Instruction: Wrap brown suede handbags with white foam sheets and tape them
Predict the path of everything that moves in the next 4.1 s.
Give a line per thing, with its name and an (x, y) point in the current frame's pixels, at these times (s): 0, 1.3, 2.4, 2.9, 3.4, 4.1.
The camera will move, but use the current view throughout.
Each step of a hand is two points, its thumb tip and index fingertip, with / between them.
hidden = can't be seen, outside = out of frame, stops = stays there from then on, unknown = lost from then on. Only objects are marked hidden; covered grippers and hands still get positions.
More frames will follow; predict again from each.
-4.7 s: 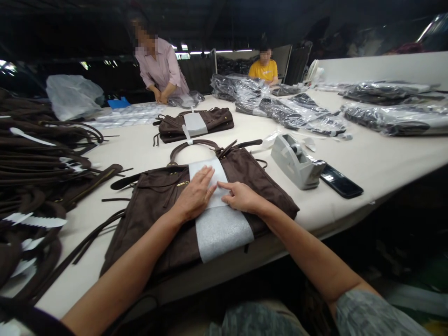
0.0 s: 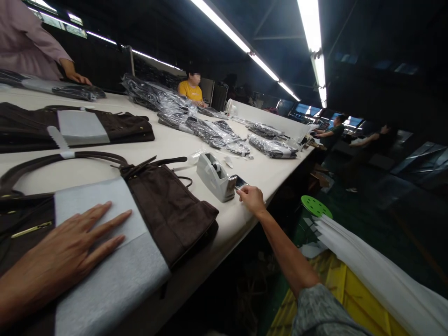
white foam sheet: (105, 252) (116, 255) hidden hidden (108, 253) (116, 249)
piece of clear tape: (234, 188) (131, 242) (131, 233) stops
piece of clear tape: hidden hidden hidden (226, 174) (232, 170) (224, 192)
right hand: (238, 193)/(240, 199) (123, 249)/(142, 234) (223, 172)/(222, 167) (226, 173)/(228, 177) (232, 171)/(235, 174) (219, 195)/(219, 198)

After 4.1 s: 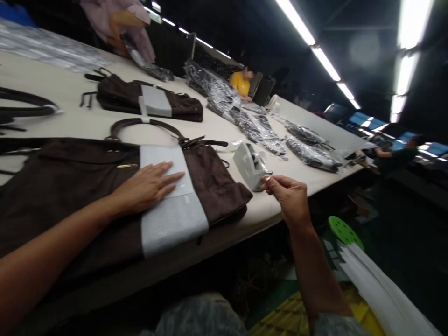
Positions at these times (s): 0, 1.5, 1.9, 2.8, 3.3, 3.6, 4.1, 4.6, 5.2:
piece of clear tape: (265, 178) (172, 193) stops
piece of clear tape: hidden hidden (262, 166) (256, 184) (152, 196) (151, 203) (154, 209) hidden hidden
left hand: (173, 186)/(180, 176) (168, 184)/(175, 173) (167, 182)/(172, 171) (166, 185)/(174, 173) (155, 188)/(173, 170) (153, 186)/(173, 171) (157, 192)/(172, 172) (158, 193)/(164, 177) (170, 226)/(167, 188)
right hand: (260, 180)/(258, 184) (257, 154)/(259, 158) (261, 165)/(264, 169) (258, 186)/(256, 190) (153, 194)/(156, 200) (151, 203)/(158, 205) (153, 214)/(176, 213) (222, 243)/(224, 252) (244, 206)/(242, 209)

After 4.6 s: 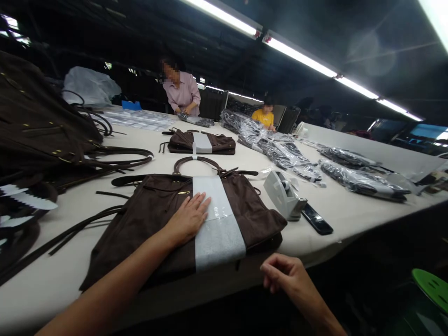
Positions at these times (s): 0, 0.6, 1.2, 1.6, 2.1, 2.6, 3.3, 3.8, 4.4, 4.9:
brown suede handbag: (193, 222) (193, 222) (194, 217) (194, 217) (195, 219) (189, 213) (152, 161) (175, 210) stops
white foam sheet: (216, 222) (223, 219) (212, 213) (210, 216) (212, 218) (212, 209) (159, 166) (184, 211) (209, 206) (213, 201)
piece of clear tape: (225, 215) (225, 215) (222, 213) (221, 214) (221, 215) (217, 211) hidden hidden hidden hidden
piece of clear tape: (216, 215) (216, 215) (213, 214) (213, 215) (214, 217) (207, 212) hidden hidden hidden hidden
left hand: (205, 213)/(210, 200) (218, 241)/(217, 209) (223, 239)/(229, 221) (226, 242)/(227, 228) (230, 242)/(230, 227) (215, 234)/(228, 222) (125, 174)/(103, 170) (180, 229)/(180, 217) (251, 198)/(241, 201) (260, 210)/(243, 212)
right hand: (261, 266)/(263, 278) (280, 232)/(278, 236) (281, 232)/(276, 228) (202, 212)/(197, 209) (235, 256)/(230, 251) (265, 284)/(255, 271) (238, 187)/(236, 175) (243, 179)/(234, 161) (271, 214)/(253, 205) (264, 218)/(255, 213)

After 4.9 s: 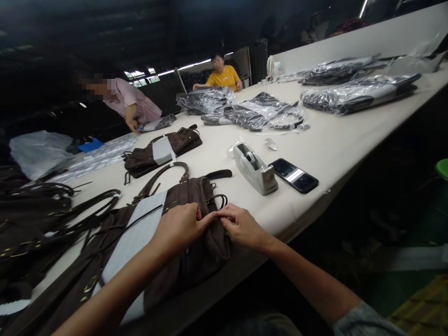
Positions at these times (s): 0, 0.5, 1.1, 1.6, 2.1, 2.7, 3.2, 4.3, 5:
brown suede handbag: (137, 252) (135, 255) (120, 247) (101, 271) (109, 277) (99, 274) (101, 272) (109, 274) (172, 231)
white foam sheet: (133, 247) (131, 251) (122, 243) (103, 263) (105, 278) (101, 273) (97, 268) (109, 274) (166, 235)
left hand: (214, 213)/(197, 224) (217, 213)/(198, 225) (211, 232)/(204, 233) (196, 229)/(201, 231) (199, 258)/(208, 258) (178, 251)/(190, 230) (153, 250)/(161, 229) (217, 275)/(229, 266) (89, 263)/(84, 264)
right hand: (222, 219)/(210, 218) (219, 219)/(219, 216) (204, 224)/(207, 214) (198, 236)/(198, 242) (192, 223)/(189, 218) (203, 196)/(204, 194) (185, 233)/(187, 226) (200, 198)/(206, 190) (217, 178)/(222, 179)

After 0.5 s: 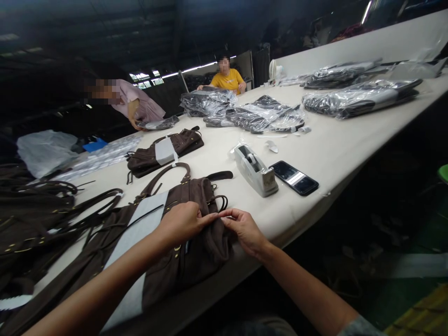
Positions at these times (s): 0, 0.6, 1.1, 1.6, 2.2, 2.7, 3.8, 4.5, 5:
brown suede handbag: (137, 252) (122, 244) (103, 266) (110, 273) (101, 270) (103, 267) (111, 270) (173, 230) (136, 244)
white foam sheet: (133, 247) (124, 240) (105, 259) (106, 274) (103, 269) (99, 264) (111, 270) (167, 234) (135, 249)
left hand: (217, 213)/(198, 225) (211, 232)/(204, 233) (197, 228)/(201, 230) (198, 257)/(208, 257) (179, 249)/(191, 229) (154, 247)/(163, 227) (216, 274)/(228, 266) (91, 259)/(86, 260) (66, 265)/(78, 275)
right hand: (219, 219)/(219, 216) (205, 224)/(207, 214) (198, 235)/(198, 241) (193, 223)/(190, 218) (204, 196)/(205, 194) (185, 232)/(188, 225) (201, 198)/(207, 190) (218, 179)/(223, 180) (113, 217)/(84, 222)

